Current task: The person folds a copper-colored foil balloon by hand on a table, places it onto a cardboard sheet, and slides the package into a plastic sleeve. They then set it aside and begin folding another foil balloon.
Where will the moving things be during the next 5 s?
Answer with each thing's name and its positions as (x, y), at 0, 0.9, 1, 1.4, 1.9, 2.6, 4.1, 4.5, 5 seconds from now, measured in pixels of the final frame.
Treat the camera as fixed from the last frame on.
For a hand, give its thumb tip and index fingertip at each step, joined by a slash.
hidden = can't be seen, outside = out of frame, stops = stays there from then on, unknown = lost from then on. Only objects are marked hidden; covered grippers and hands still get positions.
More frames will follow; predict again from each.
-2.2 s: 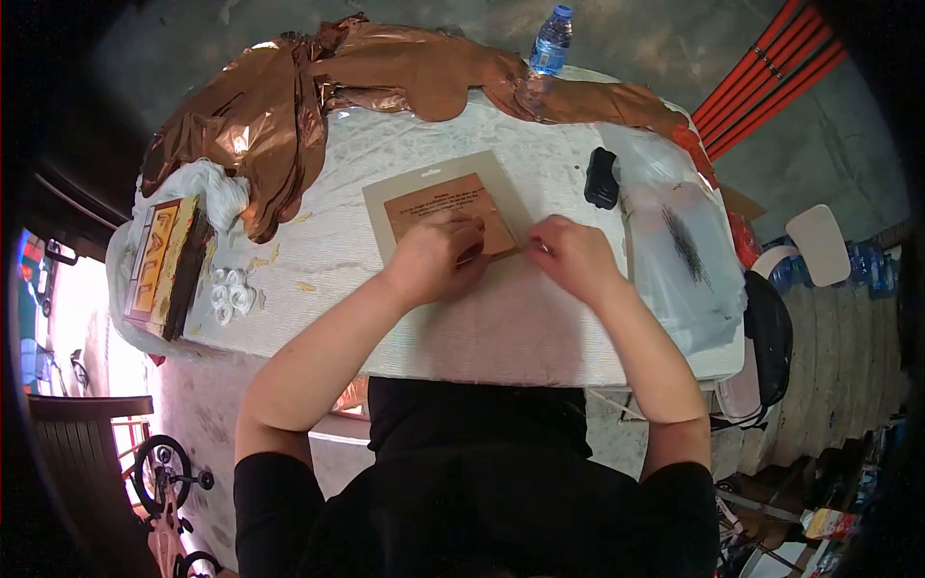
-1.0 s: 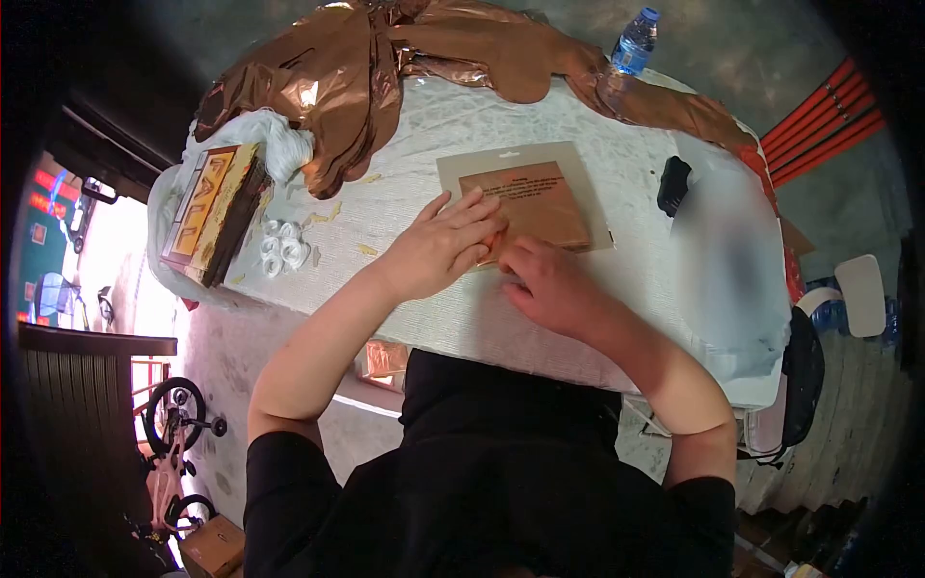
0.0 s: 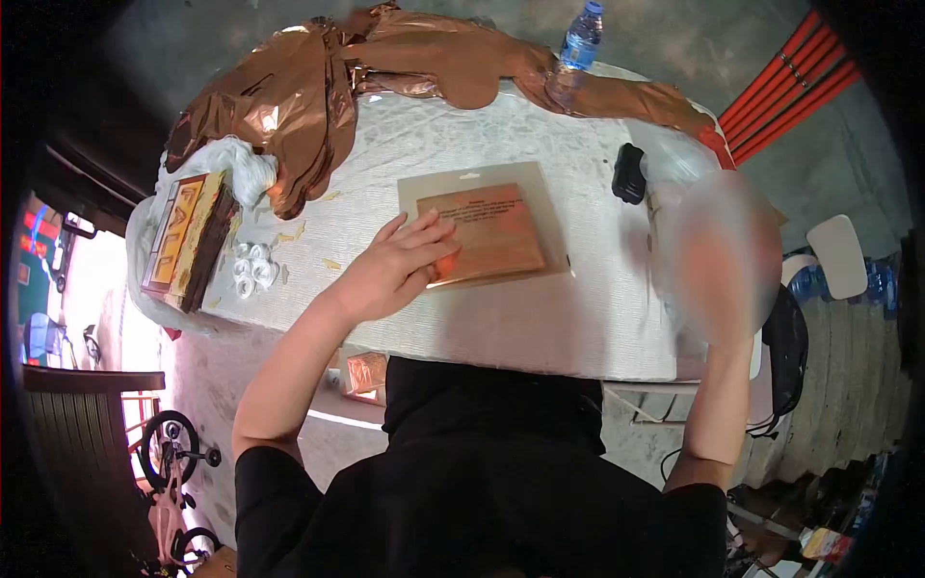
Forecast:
packaged copper balloon on cardboard in plastic sleeve: (478, 227) (470, 266) (471, 267) (468, 263) (452, 279) (473, 235) (339, 390) (366, 366) (363, 371)
left hand: (425, 270)/(454, 244) (426, 335)/(424, 331) (424, 330)/(420, 328) (416, 319)/(410, 301) (406, 353)/(392, 334) (399, 266)/(402, 259) (317, 400)/(319, 387) (338, 349)/(341, 351) (304, 327)/(318, 330)
right hand: (694, 265)/(701, 260) (567, 310)/(566, 299) (562, 295)/(568, 294) (554, 288)/(564, 287) (552, 278)/(555, 270) (561, 254)/(566, 245) (476, 285)/(470, 280) (480, 283)/(470, 278) (461, 261)/(450, 239)

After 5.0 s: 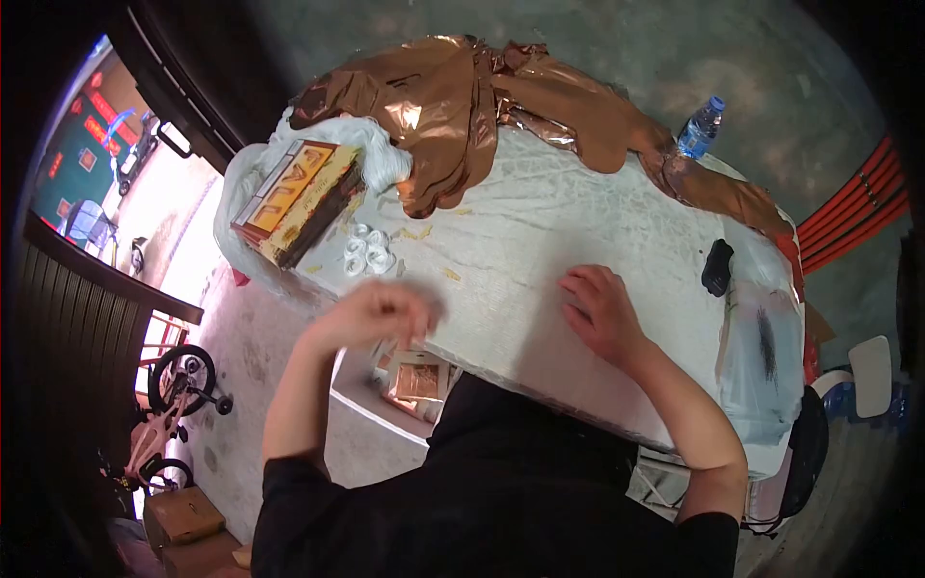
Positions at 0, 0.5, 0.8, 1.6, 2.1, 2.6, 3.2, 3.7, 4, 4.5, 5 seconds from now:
copper foil letter A balloon: (412, 104) (412, 104) (417, 87) (408, 89) (456, 84) (584, 264) (584, 299) (587, 281) stops
copper foil letter F balloon: (581, 110) (581, 110) (581, 110) (581, 110) (581, 110) (581, 110) (581, 110) (581, 110) (581, 110) (594, 109) (604, 100)
left hand: (419, 323)/(429, 330) (444, 180)/(440, 174) (439, 171)/(434, 174) (451, 172)/(442, 162) (444, 177)/(438, 163) (514, 223)/(517, 216) (528, 305)/(559, 260) (568, 221)/(561, 204) (562, 141)/(573, 125) (546, 114)/(545, 115) (580, 118)/(576, 106)
right hand: (570, 308)/(567, 286) (518, 241)/(517, 221) (493, 196)/(493, 182) (440, 154)/(452, 168) (551, 101)/(547, 117) (671, 329)/(670, 344) (670, 466)/(662, 467) (723, 433)/(726, 419) (713, 453)/(715, 439) (681, 359)/(679, 352) (625, 140)/(641, 116)

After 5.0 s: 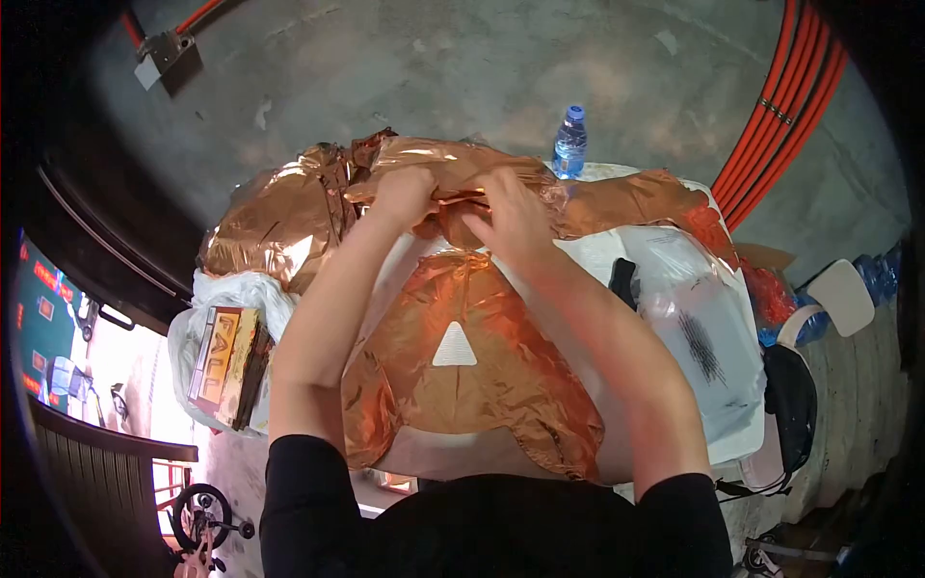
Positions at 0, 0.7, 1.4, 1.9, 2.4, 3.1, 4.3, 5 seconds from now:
copper foil letter F balloon: (451, 173) (551, 146) (463, 192) (566, 147) (741, 43) (578, 200) (451, 382) (441, 395)
copper foil letter F balloon: hidden (440, 179) (435, 186) (431, 191) (480, 175) (456, 201) stops
left hand: (430, 206)/(424, 195) (384, 201)/(388, 188) (437, 261)/(440, 237) (474, 265)/(476, 230) (472, 210)/(469, 182) (426, 365)/(432, 326) (423, 383)/(425, 343) (413, 373)/(411, 329)
right hand: (470, 222)/(477, 190) (562, 108)/(561, 114) (472, 253)/(463, 249) (586, 120)/(588, 126) (791, 43)/(782, 35) (584, 184)/(586, 175) (454, 393)/(443, 347) (453, 428)/(427, 374)

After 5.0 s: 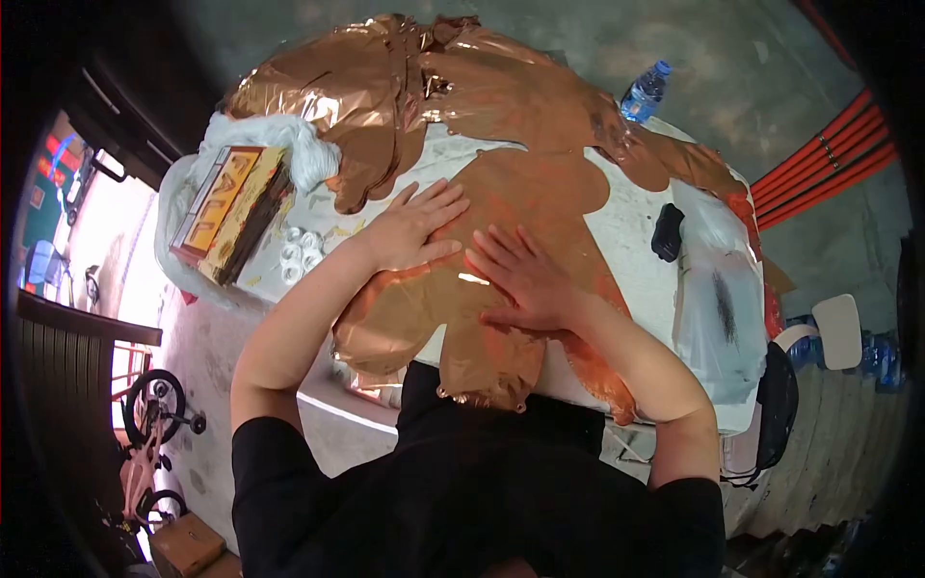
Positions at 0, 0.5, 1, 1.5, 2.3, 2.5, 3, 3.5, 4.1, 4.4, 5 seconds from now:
copper foil letter F balloon: (499, 267) (518, 245) stops
copper foil letter L balloon: (682, 159) (682, 159) (682, 159) (682, 159) (682, 159) (686, 157) (674, 135) (665, 152) (673, 151) stops
left hand: (454, 247)/(461, 201) (479, 224)/(488, 194) (476, 230)/(488, 194) (475, 233)/(489, 194) unknown
right hand: (484, 318)/(471, 250) (499, 293)/(489, 235) (622, 175)/(629, 159) (499, 108)/(515, 81) (640, 174)/(640, 156) (656, 179)/(652, 155) (685, 149)/(685, 152) (659, 176)/(661, 171) (620, 157)/(624, 159) (623, 149)/(635, 153) (619, 159)/(627, 162)

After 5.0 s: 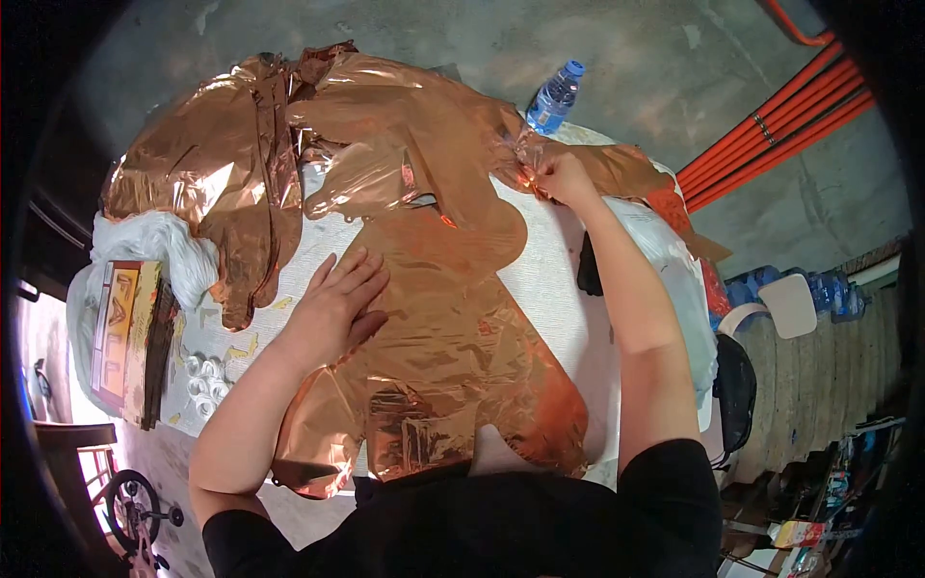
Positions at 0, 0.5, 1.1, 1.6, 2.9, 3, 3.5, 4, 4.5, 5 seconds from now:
copper foil letter L balloon: (596, 165) (586, 164) (604, 149) (779, 78) (410, 425) (407, 425) (376, 439) (385, 447) (396, 431) (399, 430)
right hand: (529, 183)/(539, 185) (540, 167)/(550, 175) (619, 137)/(618, 139) unknown

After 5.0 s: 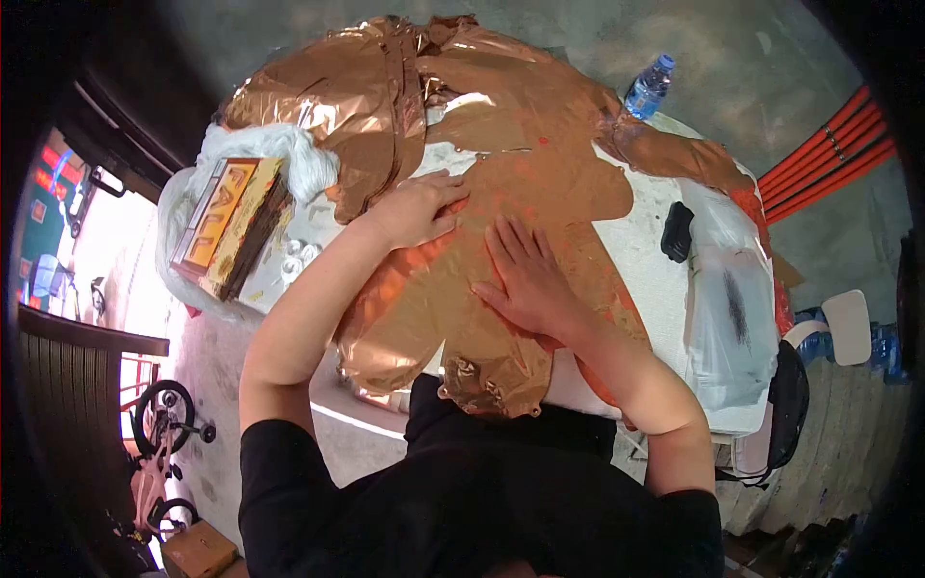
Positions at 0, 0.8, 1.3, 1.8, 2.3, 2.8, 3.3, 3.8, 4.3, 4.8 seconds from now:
copper foil letter A balloon: (408, 301) (408, 301) (614, 325) (606, 309) (592, 280) (602, 284) (608, 322) (610, 315) (524, 243) (497, 310)
copper foil letter L balloon: (506, 272) (523, 272) (525, 272) (523, 272) (514, 269) (522, 265) (529, 276) (525, 276) (508, 355) (509, 376)
copper foil letter F balloon: (528, 110) (528, 110) (528, 110) (534, 112) (522, 91) (522, 87) (538, 96) stops
left hand: (454, 219)/(464, 193) (542, 214)/(550, 194) (541, 219)/(553, 197) (542, 217)/(553, 197) (547, 220)/(554, 200) (546, 218)/(554, 199) (545, 218)/(553, 198) (544, 218)/(556, 201) (530, 216)/(544, 202) (531, 213)/(542, 193)
right hand: (477, 285)/(494, 228) (564, 269)/(573, 239) (602, 273)/(604, 277) (604, 159)/(615, 158) (503, 131)/(527, 101) (530, 94)/(543, 81) (617, 294)/(631, 286) (608, 276)/(608, 248) (486, 313)/(460, 280) (516, 235)/(519, 188)

